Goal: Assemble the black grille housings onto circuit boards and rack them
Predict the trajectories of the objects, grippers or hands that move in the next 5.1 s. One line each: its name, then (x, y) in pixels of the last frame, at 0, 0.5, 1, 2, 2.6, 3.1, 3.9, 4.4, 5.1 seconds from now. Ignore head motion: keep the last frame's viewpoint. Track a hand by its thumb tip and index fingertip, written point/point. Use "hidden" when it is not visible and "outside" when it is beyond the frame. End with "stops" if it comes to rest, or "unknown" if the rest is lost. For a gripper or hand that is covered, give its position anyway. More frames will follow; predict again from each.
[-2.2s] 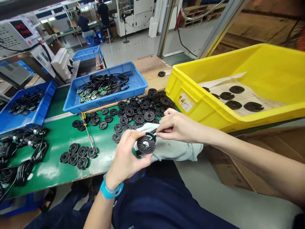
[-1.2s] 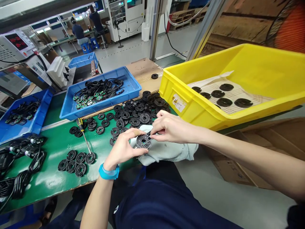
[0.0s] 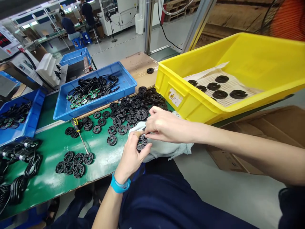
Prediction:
black round housing with grille cover and coiled cable: (142, 142) (145, 138) (145, 137) (142, 139) (142, 142) (143, 142) (144, 145) (140, 136) (138, 137)
left hand: (151, 143)/(148, 133) (150, 140)/(147, 130) (140, 137)/(144, 130) (151, 139)/(143, 128) (139, 133)/(143, 136) (140, 132)/(142, 135) (142, 136)/(142, 140) (141, 134)/(139, 130) (138, 135)/(139, 130)
right hand: (145, 134)/(152, 138) (155, 133)/(154, 131) (144, 134)/(136, 129) (145, 134)/(142, 128) (143, 137)/(137, 129) (143, 136)/(135, 131) (142, 141)/(135, 132) (142, 135)/(134, 127) (140, 134)/(134, 128)

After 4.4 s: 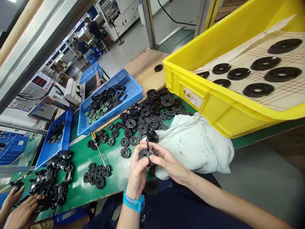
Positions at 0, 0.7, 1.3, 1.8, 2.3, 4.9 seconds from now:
black round housing with grille cover and coiled cable: (147, 155) (146, 155) (147, 157) (154, 164) (153, 165) (146, 155)
yellow and black screwdriver: (98, 148) (98, 148) (98, 148) (98, 148) (98, 148) (120, 166)
left hand: (147, 154)/(147, 146) (145, 154)/(147, 146) (140, 150)/(149, 149) (153, 166)/(161, 158) (155, 168)/(161, 158) (117, 208)/(120, 195)
right hand: (148, 156)/(141, 143) (147, 153)/(141, 143) (146, 155)/(140, 145) (152, 164)/(146, 148) (151, 170)/(144, 157) (140, 161)/(142, 149)

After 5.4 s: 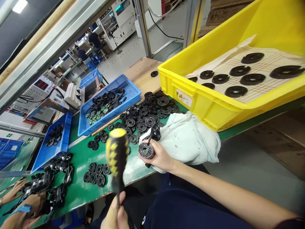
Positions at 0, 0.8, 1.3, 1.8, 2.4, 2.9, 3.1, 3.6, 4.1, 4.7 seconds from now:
yellow and black screwdriver: (118, 178) (110, 172) (143, 160) (122, 163) (129, 161) (106, 155) (112, 155) (114, 152) stops
left hand: (127, 198)/(129, 185) (121, 194)/(120, 183) (133, 190)/(135, 180) (127, 188)/(125, 177) (129, 189)/(127, 179) (111, 159)/(112, 158) (117, 159)/(111, 156) (142, 147)/(147, 139) (143, 147)/(145, 139) (151, 153)/(146, 139)
right hand: (140, 155)/(142, 144) (139, 155)/(142, 145) (140, 155)/(143, 147) (139, 156)/(142, 144) (139, 155)/(142, 144) (142, 156)/(143, 144) (148, 147)/(142, 142) (149, 152)/(141, 151) (147, 148)/(139, 148) (147, 147)/(139, 144)

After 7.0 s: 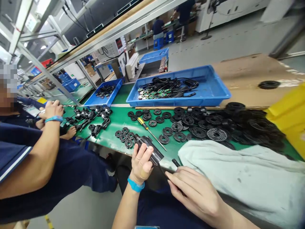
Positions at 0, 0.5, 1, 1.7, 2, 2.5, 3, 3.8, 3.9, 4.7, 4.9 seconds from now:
black round housing with grille cover and coiled cable: (152, 151) (121, 190) outside hidden outside outside hidden outside outside hidden hidden
left hand: (153, 160)/(153, 167) (126, 190)/(113, 183) outside outside outside outside unknown

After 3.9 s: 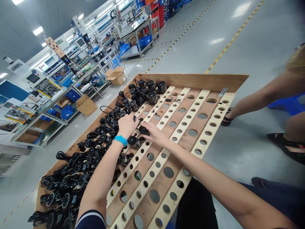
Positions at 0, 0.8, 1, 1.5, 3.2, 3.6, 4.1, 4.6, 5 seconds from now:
left hand: (138, 119)/(134, 120) (132, 122)/(131, 122) (132, 123)/(130, 123) (132, 127)/(127, 131) unknown

